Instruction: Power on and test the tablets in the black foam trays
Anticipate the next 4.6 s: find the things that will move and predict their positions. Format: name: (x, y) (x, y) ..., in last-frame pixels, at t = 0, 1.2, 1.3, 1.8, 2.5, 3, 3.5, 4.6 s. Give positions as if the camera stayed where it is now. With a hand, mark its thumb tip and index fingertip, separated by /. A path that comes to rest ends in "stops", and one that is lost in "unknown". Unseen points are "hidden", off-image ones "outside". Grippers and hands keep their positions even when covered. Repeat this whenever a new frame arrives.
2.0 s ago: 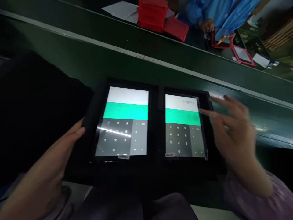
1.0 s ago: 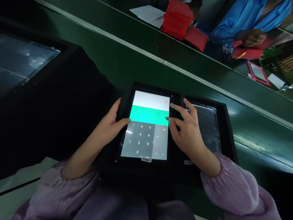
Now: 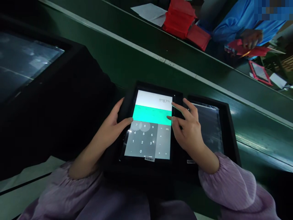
left hand: (132, 115)/(124, 98) (129, 110)/(125, 100) (129, 110)/(124, 100) (130, 110)/(125, 100) (130, 111)/(125, 100) (135, 117)/(126, 97) (134, 115)/(126, 97) (139, 101)/(135, 90)
right hand: (170, 117)/(163, 120) (172, 135)/(164, 133) (172, 135)/(165, 132) (172, 130)/(167, 133) (168, 119)/(161, 120) (153, 130)/(144, 126) (167, 119)/(159, 118) (216, 118)/(204, 116)

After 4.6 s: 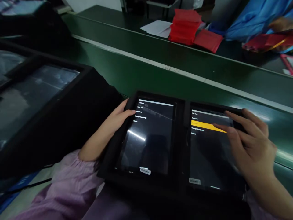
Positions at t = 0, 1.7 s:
left hand: (137, 109)/(136, 100) (142, 106)/(137, 90)
right hand: (224, 128)/(210, 125) (217, 129)/(205, 125)

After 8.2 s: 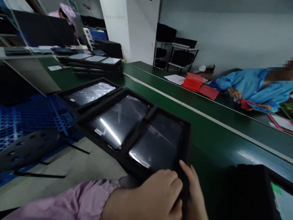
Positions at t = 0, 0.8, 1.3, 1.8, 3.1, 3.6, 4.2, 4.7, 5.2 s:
black foam tray with two tablets: (136, 133) (182, 150) stops
left hand: (184, 207)/(181, 195) (166, 150)/(166, 136) (172, 137)/(174, 127) (172, 137)/(173, 128) (155, 130)/(150, 122) (145, 135)/(144, 132) (151, 145)/(142, 128) (155, 141)/(146, 126) (151, 143)/(144, 126)
right hand: (180, 157)/(174, 152) (200, 173)/(202, 172) (201, 155)/(204, 156) (202, 156)/(205, 156) (204, 177)/(199, 176) (214, 172)/(219, 169) (201, 187)/(194, 186) (204, 187)/(198, 178) (188, 177)/(183, 172)

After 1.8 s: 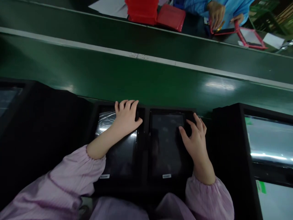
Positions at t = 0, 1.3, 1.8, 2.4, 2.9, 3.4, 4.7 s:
left hand: (138, 116)/(136, 102) (107, 121)/(97, 110) (86, 144)/(88, 136) (104, 153)/(84, 129) (108, 143)/(86, 124) (102, 151)/(85, 125) (110, 133)/(93, 111)
right hand: (179, 125)/(183, 120) (185, 154)/(180, 153) (195, 141)/(200, 130) (184, 168)/(177, 168) (187, 165)/(179, 160) (167, 166)/(160, 162) (193, 137)/(185, 136)

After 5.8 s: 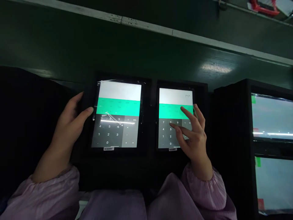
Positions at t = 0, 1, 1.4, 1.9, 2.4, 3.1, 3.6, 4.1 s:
left hand: (94, 110)/(84, 92) (97, 106)/(85, 93) (101, 107)/(97, 94) (104, 109)/(101, 95) (115, 116)/(100, 93) (104, 114)/(101, 94) (95, 103)/(91, 86) unknown
right hand: (176, 125)/(169, 126) (192, 116)/(184, 113) (154, 116)/(149, 112) (139, 111)/(135, 108) (128, 119)/(122, 116) (136, 113)/(131, 107) (174, 104)/(169, 101) (183, 103)/(172, 101)

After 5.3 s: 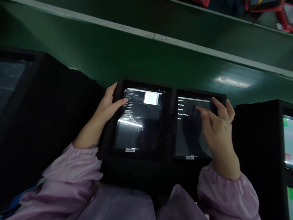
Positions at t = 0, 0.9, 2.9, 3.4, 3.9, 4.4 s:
black foam tray with two tablets: (14, 82) (14, 82) hidden (146, 116) (151, 119) (158, 119)
left hand: (126, 97)/(119, 80) (125, 93)/(124, 75) unknown
right hand: (203, 112)/(195, 108) (201, 121)/(192, 116) (206, 137)/(204, 119) (208, 144)/(200, 129) (213, 136)/(211, 125) (210, 127)/(205, 123)

